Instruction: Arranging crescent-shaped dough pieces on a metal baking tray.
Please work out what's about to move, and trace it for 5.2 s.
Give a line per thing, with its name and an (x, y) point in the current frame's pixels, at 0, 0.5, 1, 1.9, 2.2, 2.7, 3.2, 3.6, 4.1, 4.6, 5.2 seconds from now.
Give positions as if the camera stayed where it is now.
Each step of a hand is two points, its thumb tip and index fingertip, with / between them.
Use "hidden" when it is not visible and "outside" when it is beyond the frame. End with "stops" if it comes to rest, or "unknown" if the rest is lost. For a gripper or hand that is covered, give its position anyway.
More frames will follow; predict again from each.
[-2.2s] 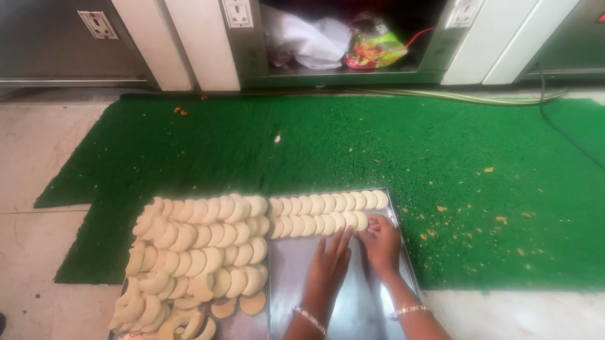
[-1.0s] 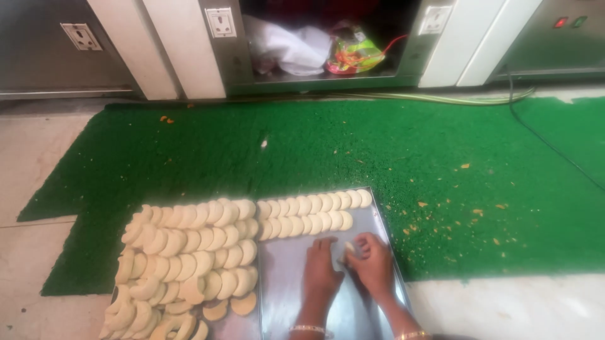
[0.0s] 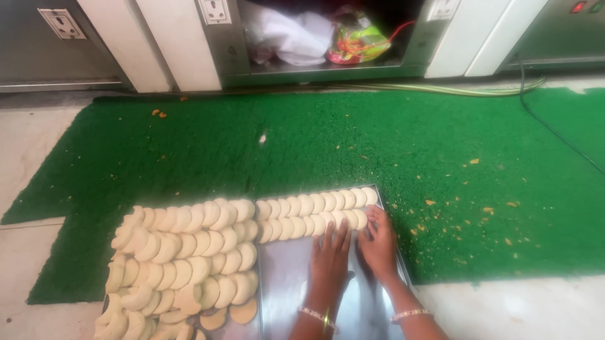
crescent dough piece: hidden hidden (266, 267) (338, 244) (372, 232) (373, 215) stops
crescent dough piece: (189, 298) (189, 298) (189, 298) (189, 298) (189, 298) (189, 298) (189, 298) (189, 298) (189, 298) (195, 295) (202, 291)
left hand: (352, 275)/(349, 230) (328, 289)/(321, 234) (220, 310)/(217, 256) (259, 297)/(249, 264) (327, 303)/(317, 258) (366, 268)/(356, 218) (367, 258)/(364, 218) (369, 266)/(355, 220) (305, 284)/(300, 240) (209, 314)/(202, 261) (179, 324)/(141, 265)
right hand: (360, 231)/(369, 207) (341, 248)/(349, 238) (248, 281)/(251, 270) (326, 262)/(339, 240) (363, 244)/(386, 225) (375, 225)/(382, 210) (379, 224)/(382, 216) (376, 231)/(385, 218) (332, 265)/(334, 249) (253, 286)/(255, 272) (167, 316)/(172, 281)

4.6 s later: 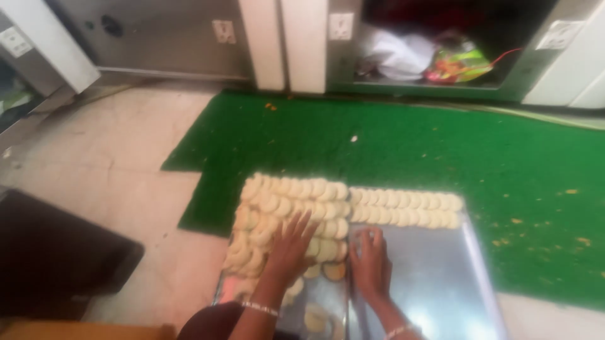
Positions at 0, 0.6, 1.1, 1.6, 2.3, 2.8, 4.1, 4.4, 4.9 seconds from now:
crescent dough piece: (298, 249) (298, 250) (298, 251) (301, 228) (322, 234) (365, 243) (373, 245) (367, 237) (367, 235)
crescent dough piece: hidden hidden hidden hidden (254, 203) (253, 204) (354, 232) stops
left hand: (312, 263)/(314, 220) (288, 266)/(270, 213) (285, 245)/(257, 210) (276, 228)/(257, 202) (267, 221)/(255, 209) (263, 213)/(259, 212) (349, 254)/(346, 247) (344, 253)/(337, 232) (342, 252)/(338, 228)
right hand: (353, 249)/(357, 238) (295, 249)/(300, 225) (290, 265)/(285, 241) (285, 239)/(291, 215) (312, 243)/(321, 225) (361, 254)/(367, 238) (362, 255)/(373, 234) (362, 247)/(370, 226) (352, 250)/(362, 223)

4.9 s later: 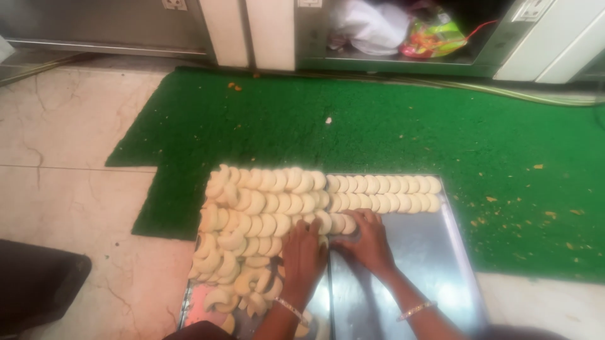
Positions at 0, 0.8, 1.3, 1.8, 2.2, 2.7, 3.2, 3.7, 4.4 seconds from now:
crescent dough piece: (349, 224) (363, 224) (366, 226) (360, 223) stops
crescent dough piece: (337, 223) (349, 222) stops
left hand: (323, 245)/(317, 219) (346, 257)/(351, 228) (370, 270)/(355, 226) (372, 270)/(352, 226) (372, 277)/(350, 227) (362, 274)/(347, 227) (309, 237)/(289, 192) (290, 229)/(272, 196) (289, 231)/(277, 201)
right hand: (333, 242)/(343, 211) (363, 239)/(371, 215) (367, 237)/(371, 216) (362, 234)/(366, 214) (361, 235)/(363, 215) (360, 241)/(369, 221) (330, 232)/(342, 206) (291, 222)/(304, 189) (296, 225)/(309, 192)

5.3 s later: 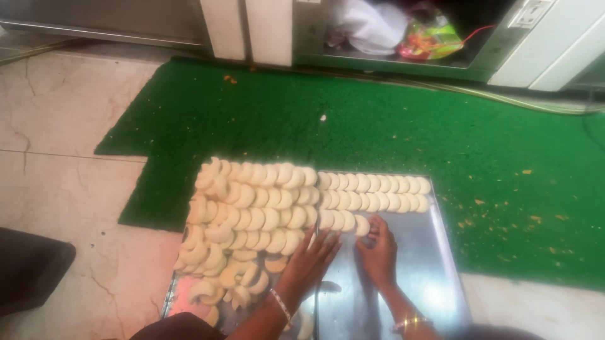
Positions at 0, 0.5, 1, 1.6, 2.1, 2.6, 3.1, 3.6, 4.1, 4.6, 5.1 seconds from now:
crescent dough piece: (302, 262) (302, 262) (302, 262) (302, 262) (302, 262) (302, 262) (302, 262) (305, 265) (308, 267) (301, 273) (335, 229)
left hand: (340, 290)/(338, 240) (334, 288)/(333, 238) (336, 286)/(340, 228) (345, 273)/(343, 236) (349, 272)/(337, 232) (327, 284)/(331, 241) (304, 274)/(304, 240) (285, 318)/(288, 291) (300, 289)/(297, 281) (269, 295)/(273, 279) (301, 270)/(295, 264)
right hand: (358, 240)/(372, 215) (358, 236)/(375, 216) (358, 248)/(379, 218) (345, 266)/(372, 224) (346, 275)/(373, 237) (350, 279)/(374, 245) (337, 262)/(342, 253) (299, 280)/(301, 269) (312, 281)/(307, 265) (311, 292)/(304, 271) (334, 238)/(335, 227)

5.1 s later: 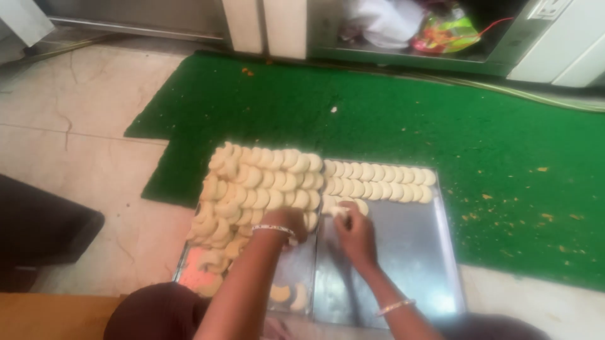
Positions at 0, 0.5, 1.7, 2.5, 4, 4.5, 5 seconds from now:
crescent dough piece: (337, 210) (386, 210) (383, 205) stops
crescent dough piece: hidden hidden (370, 221) (402, 209) (391, 208) (383, 209) hidden
left hand: (303, 245)/(298, 239) (353, 240)/(354, 213) (370, 222)/(365, 206) (368, 231)/(383, 203) (375, 235)/(379, 206) (334, 220)/(339, 193) (288, 211)/(271, 173)
right hand: (335, 217)/(337, 207) (392, 217)/(397, 204) (377, 220)/(381, 221) (401, 217)/(406, 207) (394, 217)/(396, 197) (379, 213)/(378, 198) (306, 210)/(303, 190)

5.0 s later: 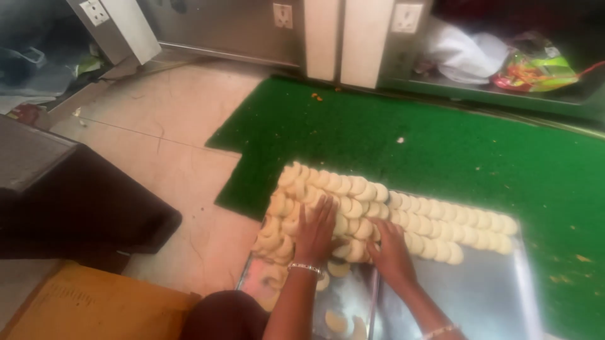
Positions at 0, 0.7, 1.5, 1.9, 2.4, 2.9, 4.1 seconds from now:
crescent dough piece: (364, 229) (357, 213) (421, 216) (484, 258) (484, 258) (479, 257) hidden
left hand: (349, 239)/(336, 199) (352, 227)/(347, 205) (355, 203)/(373, 184) (367, 190)/(370, 185) (409, 227)/(425, 216) (455, 257)/(464, 251) (482, 270)/(495, 251)
right hand: (369, 242)/(368, 221) (357, 224)/(366, 201) (416, 227)/(435, 212) (483, 267)/(500, 251) (475, 268)/(495, 248) (484, 268)/(486, 251) (488, 276)/(496, 253)

